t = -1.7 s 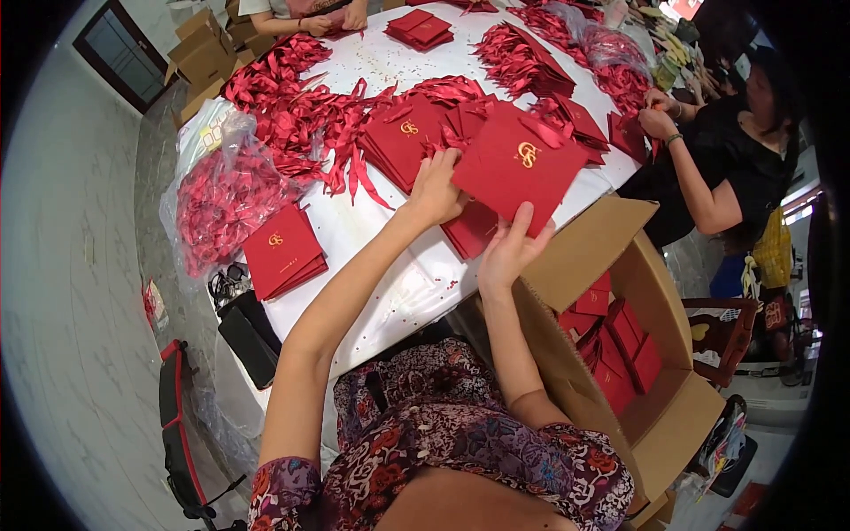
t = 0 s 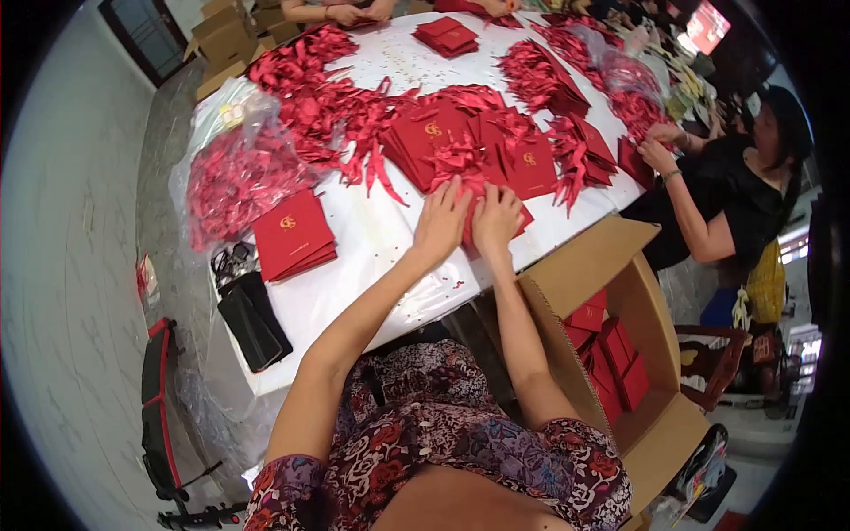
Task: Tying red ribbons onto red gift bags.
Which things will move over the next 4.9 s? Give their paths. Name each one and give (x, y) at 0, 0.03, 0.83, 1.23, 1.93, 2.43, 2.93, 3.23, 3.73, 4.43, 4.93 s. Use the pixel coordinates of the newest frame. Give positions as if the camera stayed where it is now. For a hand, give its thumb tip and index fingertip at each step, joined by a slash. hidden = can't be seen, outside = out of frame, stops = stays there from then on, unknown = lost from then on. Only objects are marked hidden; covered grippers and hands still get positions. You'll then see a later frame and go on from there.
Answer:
red gift bag with ribbon handles: (497, 220) (501, 222) (502, 251) stops
stack of red gift bags with ribbons: (465, 183) (467, 184) (470, 206) stops
stack of flat red gift bags: (295, 236) (295, 236) (302, 228) (304, 241) (295, 249) (298, 248) (298, 250) (303, 283) (296, 287) stops
red gift bag with gold logo: (292, 231) (292, 231) (301, 222) (302, 236) (293, 244) (294, 243) (298, 245) (307, 278) (311, 279) (360, 313) (365, 328)
red satin ribbon: hidden hidden hidden hidden (373, 188) (367, 223) (368, 197) (370, 214) (373, 266) (371, 255) (378, 258)
left hand: (462, 219)/(466, 194) (462, 223)/(467, 198) (280, 242)/(259, 242) (294, 261)/(273, 257) (343, 264)/(336, 241) (368, 277)/(369, 269) (290, 267)/(265, 256) (295, 294)/(264, 274) (327, 273)/(298, 243) (358, 286)/(356, 275) (372, 299)/(372, 290)
right hand: (481, 201)/(488, 184) (483, 200)/(491, 184) (358, 243)/(362, 216) (340, 245)/(340, 229) (394, 233)/(393, 228) (379, 268)/(380, 265) (343, 239)/(348, 237) (355, 271)/(361, 270) (361, 308)/(357, 304) (372, 281)/(381, 279) (386, 291)/(386, 282)

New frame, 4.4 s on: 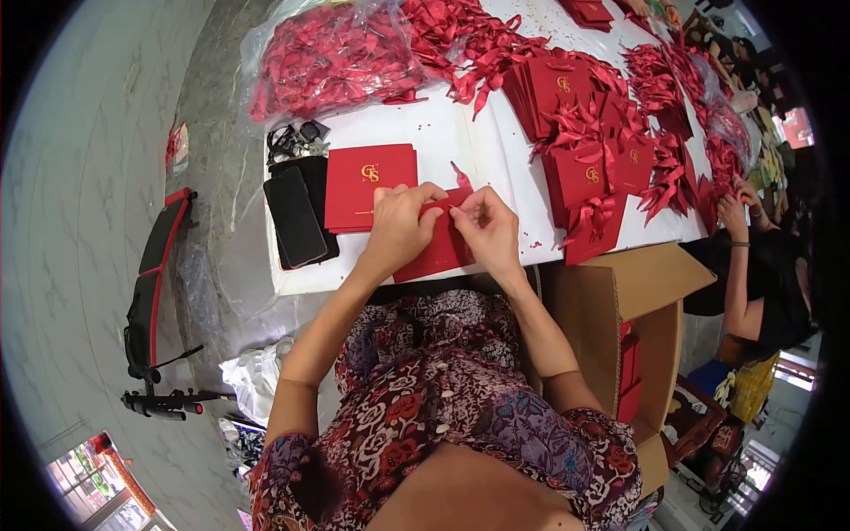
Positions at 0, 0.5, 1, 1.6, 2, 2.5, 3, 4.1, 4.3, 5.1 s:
red gift bag with gold logo: (434, 239) (434, 257) (423, 251) (429, 265) (450, 263) (442, 257) (445, 256) (468, 251) (471, 246) (480, 240)
red satin ribbon: (462, 182) (468, 187) (475, 204) (493, 211) (492, 209) (467, 218) (465, 218) (473, 200) (476, 200) (490, 199)
left hand: (438, 210)/(440, 197) (449, 228)/(452, 218) (466, 237)/(465, 231) (450, 239)/(444, 232) (473, 237)/(464, 229) (469, 231)/(458, 210) (461, 233)/(455, 212) (447, 225)/(447, 213) (445, 229)/(446, 215) (451, 221)/(453, 211)
right hand: (454, 209)/(463, 210) (464, 224)/(467, 215) (465, 225)/(466, 235) (507, 202)/(518, 207) (483, 183)/(492, 180) (473, 225)/(477, 220) (473, 222)/(479, 216) (458, 231)/(470, 230) (465, 233)/(478, 234) (465, 226)/(474, 224)

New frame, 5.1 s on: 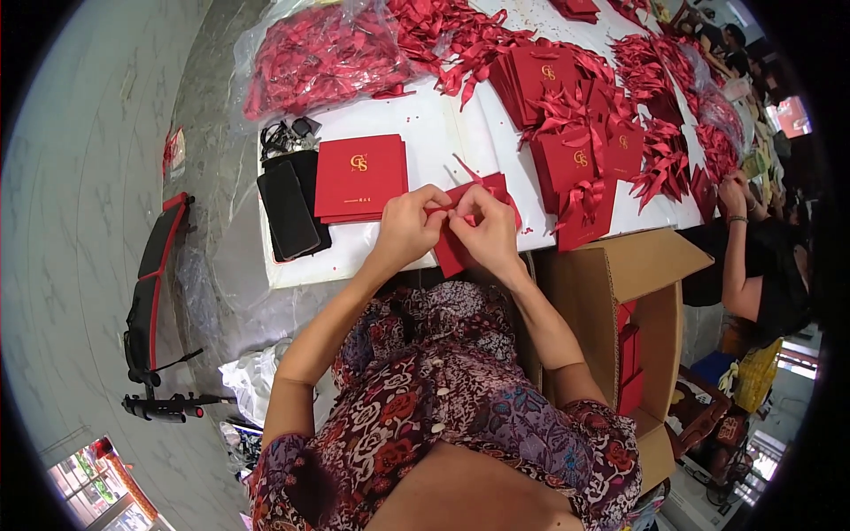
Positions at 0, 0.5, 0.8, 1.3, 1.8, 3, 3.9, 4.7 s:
red gift bag with ribbon handles: (584, 216) (584, 216) (584, 216) (584, 216) (584, 216) (584, 216) (587, 217) (567, 185)
stack of red gift bags with ribbons: (568, 159) (568, 159) (568, 159) (568, 159) (568, 159) (568, 159) (571, 161) (555, 135)
red gift bag with gold logo: (469, 226) (456, 241) (463, 237) (482, 225) (466, 227) (478, 201) (445, 170) (447, 168)
red satin ribbon: (478, 186) (481, 240) (489, 244) (486, 236) (481, 205) (481, 180) (460, 125) (454, 123)
left hand: (440, 209)/(442, 199) (453, 218)/(445, 204) (461, 220)/(464, 207) (468, 208)/(470, 194) (461, 200)/(453, 190) (467, 162)/(458, 159) (437, 163)/(411, 122) (521, 92)/(512, 104)
right hand: (454, 214)/(463, 211) (464, 207)/(465, 200) (465, 205)/(462, 211) (475, 158)/(469, 165) (477, 172)/(479, 181) (505, 137)/(500, 140) (549, 168)/(590, 158) unknown

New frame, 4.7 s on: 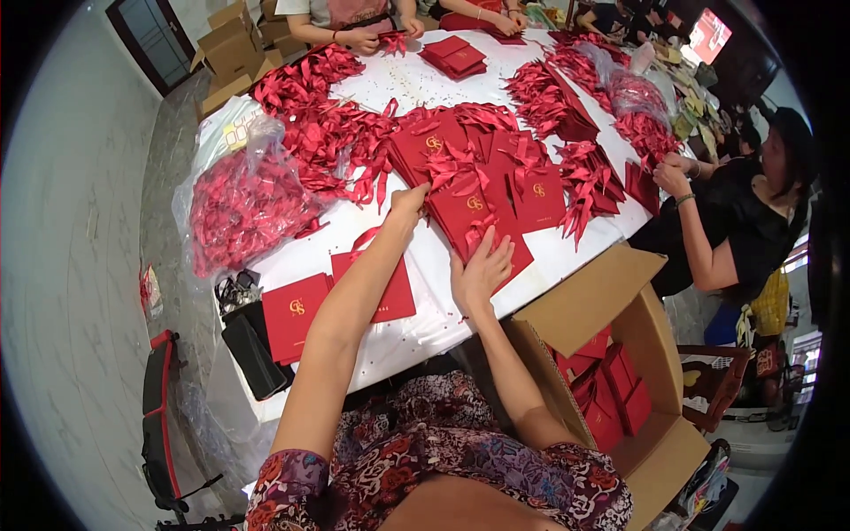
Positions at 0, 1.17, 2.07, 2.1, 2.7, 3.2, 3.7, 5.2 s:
red gift bag with ribbon handles: (497, 248) (485, 213) (499, 229) stops
stack of red gift bags with ribbons: (469, 206) (457, 174) stops
red gift bag with gold logo: (375, 283) (375, 283) (375, 283) (373, 283) (399, 283) (399, 291) stops
red satin ribbon: (365, 242) (365, 242) (365, 242) (364, 239) (375, 255) (350, 255) stops
bunch of red ribbons: hidden hidden hidden hidden hidden hidden (288, 211) (325, 181)
left hand: (425, 177)/(421, 193) (451, 195)/(412, 173) (367, 250)/(355, 224) (356, 262)/(343, 236) unknown

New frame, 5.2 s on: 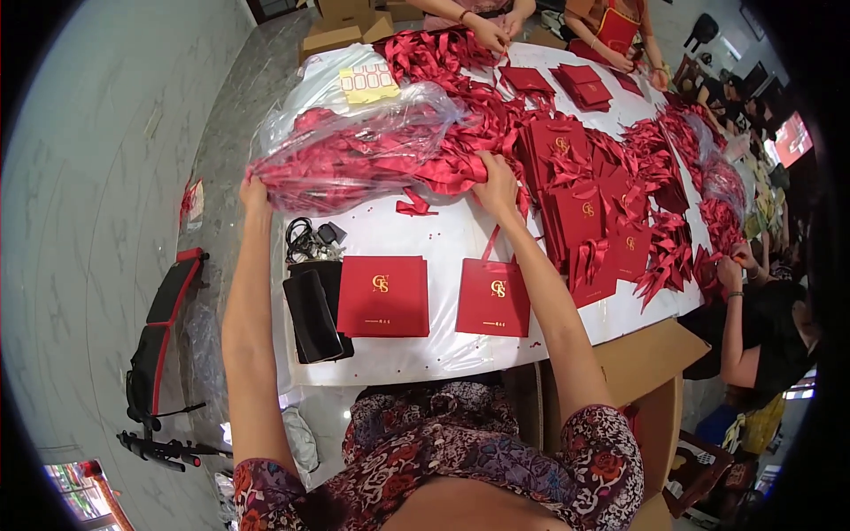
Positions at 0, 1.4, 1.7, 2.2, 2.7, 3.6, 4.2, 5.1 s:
red gift bag with gold logo: (494, 297) (486, 308) (482, 321) (480, 302) (478, 293) (478, 319) stops
red satin ribbon: (495, 252) (501, 279) (496, 289) (505, 273) (484, 250) (479, 266) (471, 272) (471, 272)
red satin ribbon: hidden hidden hidden hidden hidden (519, 218) (495, 262) (560, 336)
bunch of red ribbons: (456, 166) (477, 208) stops
left hand: (253, 170)/(254, 165) (478, 359)/(480, 324) (476, 370)/(479, 331) (476, 334)/(485, 296) (472, 305)/(470, 287) (460, 364)/(446, 329) (491, 306)/(505, 286) (487, 350)/(488, 321)
right hand: (469, 182)/(473, 152) (505, 322)/(512, 304) (511, 311)/(521, 306) (516, 307)/(508, 296) (514, 299)/(512, 287) (520, 227)/(536, 226) (509, 296)/(514, 291) (613, 341)/(614, 338)

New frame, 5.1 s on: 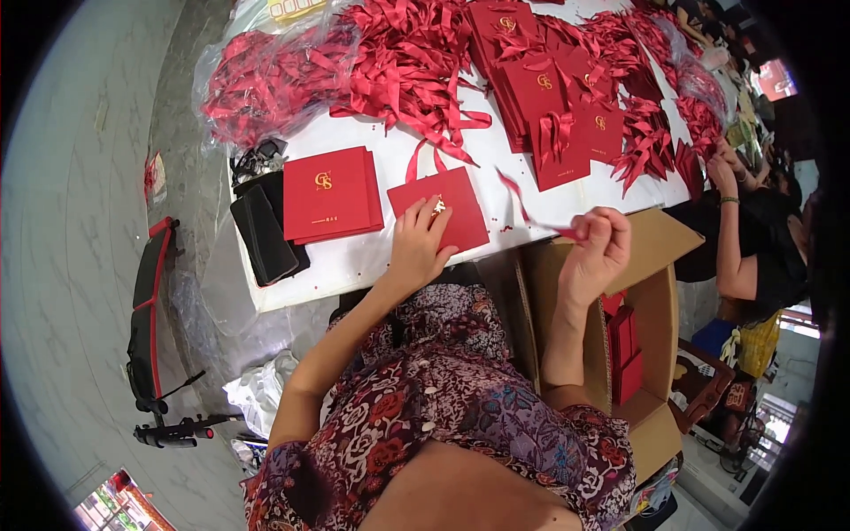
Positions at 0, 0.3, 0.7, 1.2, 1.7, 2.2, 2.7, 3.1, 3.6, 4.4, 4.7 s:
red gift bag with gold logo: (438, 214) (437, 224) (442, 234) (438, 240) (436, 243) (435, 242) (436, 242) (440, 235) (452, 219) (449, 220) (455, 225)
red satin ribbon: (424, 159) (426, 163) (424, 164) (422, 168) (429, 169) (443, 176) (430, 171) (423, 164) (428, 159) (429, 160) (435, 162)
red satin ribbon: (529, 212) (486, 215) (463, 222) (460, 224) (455, 215) (476, 225) (464, 244) (451, 247) (460, 223) (451, 215) (444, 201)
left hand: (454, 245)/(449, 212) (445, 236)/(442, 202) (440, 214)/(436, 186) (437, 213)/(437, 195) (442, 218)/(447, 202) (456, 222)/(460, 211) (456, 212)/(447, 203) (451, 199)/(444, 189) (434, 238)/(428, 238) (428, 209)/(430, 193) (432, 216)/(424, 193)
right hand: (594, 215)/(595, 211) (494, 202)/(488, 192) (454, 201)/(459, 198) (450, 205)/(454, 201) (449, 209)/(459, 202) (457, 207)/(464, 217) (478, 171)/(481, 178) (446, 227)/(461, 223) (484, 197)/(493, 196) (455, 217)/(454, 207) (450, 203)/(453, 199)

